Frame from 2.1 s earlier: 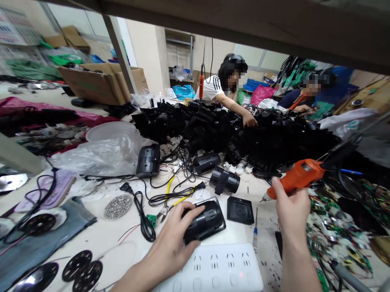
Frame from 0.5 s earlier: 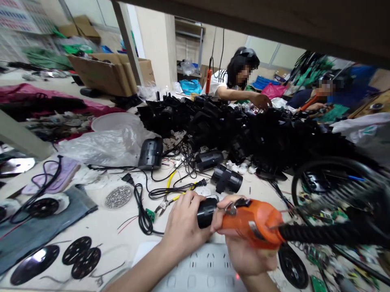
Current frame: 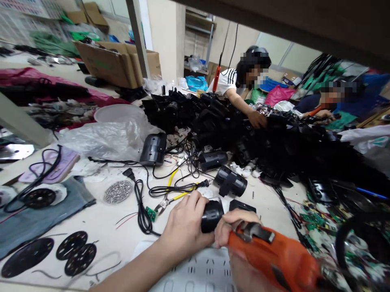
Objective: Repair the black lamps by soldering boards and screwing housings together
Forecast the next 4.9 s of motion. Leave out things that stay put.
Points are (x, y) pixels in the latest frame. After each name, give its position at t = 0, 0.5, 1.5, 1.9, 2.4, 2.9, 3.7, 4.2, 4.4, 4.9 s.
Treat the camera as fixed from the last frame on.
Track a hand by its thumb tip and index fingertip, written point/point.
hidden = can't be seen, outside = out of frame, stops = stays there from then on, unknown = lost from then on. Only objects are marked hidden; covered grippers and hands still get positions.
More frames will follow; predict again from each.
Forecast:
orange electric screwdriver: (274, 258) (265, 235) (250, 197) (319, 235) (229, 221) (208, 208) (230, 275) (280, 261) (305, 197) (354, 231)
black lamp body with circuit board: (210, 217) (210, 219) (211, 220) (210, 220) (193, 230) (187, 229) (191, 228) (199, 224) (203, 224) (200, 218)
black curved lamp cover: (211, 213) (212, 215) (210, 217) (210, 217) (193, 225) (187, 225) (191, 223) (200, 218) (204, 217) (200, 214)
left hand: (209, 224)/(207, 207) (211, 226)/(208, 210) (212, 227)/(210, 207) (215, 231)/(214, 207) (186, 245)/(190, 205) (187, 238)/(190, 214) (187, 240)/(193, 215) (196, 234)/(193, 217) (188, 239)/(192, 207) (191, 236)/(188, 208)

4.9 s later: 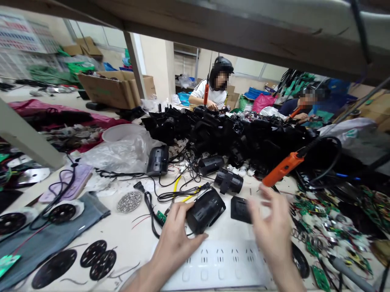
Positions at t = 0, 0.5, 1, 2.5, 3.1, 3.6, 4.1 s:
black curved lamp cover: (205, 210) (205, 209) (202, 209) (209, 206) (255, 198) (251, 184) (255, 187)
left hand: (200, 231)/(195, 206) (192, 235)/(196, 210) (192, 233)/(191, 206) (193, 232)/(189, 203) (198, 225)/(190, 204) stops
right hand: (250, 198)/(259, 186) (200, 229)/(216, 194) (197, 219)/(213, 192) (204, 226)/(227, 193) (250, 207)/(263, 197) (247, 186)/(253, 181) (244, 194)/(243, 198)

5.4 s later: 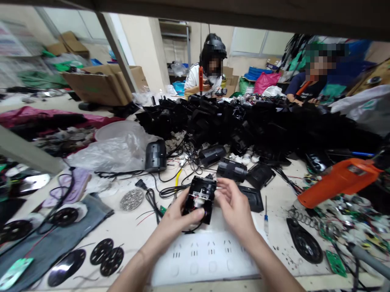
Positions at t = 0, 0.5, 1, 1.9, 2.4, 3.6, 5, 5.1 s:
black lamp body with circuit board: (200, 200) (151, 164) (105, 161) (199, 227) (200, 234) (194, 230) (189, 219) (189, 219)
bundled black power cord with plug: (155, 208) (155, 208) (128, 206) (289, 285) (272, 277) (267, 269) (264, 264) (264, 264)
left hand: (205, 205)/(197, 186) (126, 155)/(160, 154) (50, 144)/(112, 141) (183, 217)/(195, 211) (180, 220)/(197, 212) (182, 219)/(196, 217) (177, 212)/(193, 212) (178, 212)/(193, 212)
right hand: (218, 191)/(216, 181) (181, 174)/(173, 173) (145, 185)/(139, 184) (273, 246)/(281, 255) (263, 240)/(272, 258) (260, 248)/(262, 244) stops

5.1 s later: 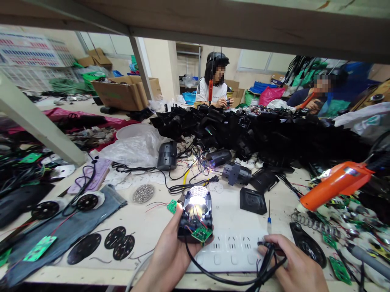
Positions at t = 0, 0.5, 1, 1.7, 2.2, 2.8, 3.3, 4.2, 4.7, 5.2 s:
black lamp body with circuit board: (196, 213) (205, 217) (207, 228) (210, 227) (208, 224) (207, 222) (209, 222) (210, 218) (211, 217) (208, 216)
bundled black power cord with plug: (267, 264) (244, 291) stops
left hand: (186, 205)/(200, 207) (196, 208)/(210, 213) (199, 218)/(207, 212) (203, 214)/(215, 215) (199, 211)/(214, 213) (197, 210)/(215, 215) (200, 210)/(217, 214) (200, 205)/(215, 209) (201, 203)/(216, 209) (200, 203)/(214, 206)
right hand: (263, 250)/(264, 244) (264, 217)/(258, 219) (230, 226)/(228, 237) (226, 223)/(230, 234) (223, 219)/(226, 228) (224, 218)/(225, 227) (224, 218)/(227, 226) (224, 213)/(228, 223) (225, 212)/(234, 222) (226, 212)/(220, 214)

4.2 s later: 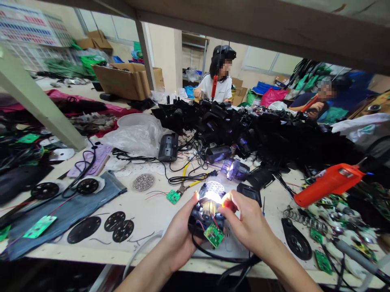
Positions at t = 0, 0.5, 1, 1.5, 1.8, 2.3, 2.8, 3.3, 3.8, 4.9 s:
black lamp body with circuit board: (208, 208) (210, 208) (207, 206) (206, 205) (208, 208) (208, 208) (207, 207) (209, 208) (201, 203) (206, 205)
left hand: (200, 196)/(214, 200) (201, 194)/(215, 200) (200, 194)/(213, 197) (203, 190)/(213, 201) (205, 192)/(213, 201) (205, 193)/(211, 201) (204, 192)/(212, 200) (205, 194)/(212, 201) (199, 190)/(205, 195) (204, 191)/(202, 196)
right hand: (223, 204)/(226, 213) (224, 203)/(231, 213) (226, 203)/(219, 205) (226, 200)/(217, 201) (223, 201)/(221, 209) (223, 202)/(225, 213) (225, 202)/(218, 208) (225, 203)/(224, 214) (230, 198)/(219, 193) (223, 199)/(218, 205)

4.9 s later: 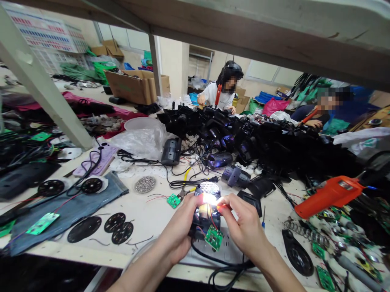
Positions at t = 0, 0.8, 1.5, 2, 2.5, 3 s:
black lamp body with circuit board: (207, 210) (206, 213) (200, 210) (194, 214) (192, 225) (190, 228)
left hand: (206, 197)/(203, 201) (201, 197)/(209, 204) (196, 193)/(205, 201) (189, 198)/(199, 206) (194, 209)/(200, 216) (190, 210)/(196, 218)
right hand: (224, 205)/(219, 211) (225, 207)/(216, 212) (235, 207)/(225, 205) (274, 228)/(267, 222) (274, 233)/(267, 227) (277, 238)/(270, 230)

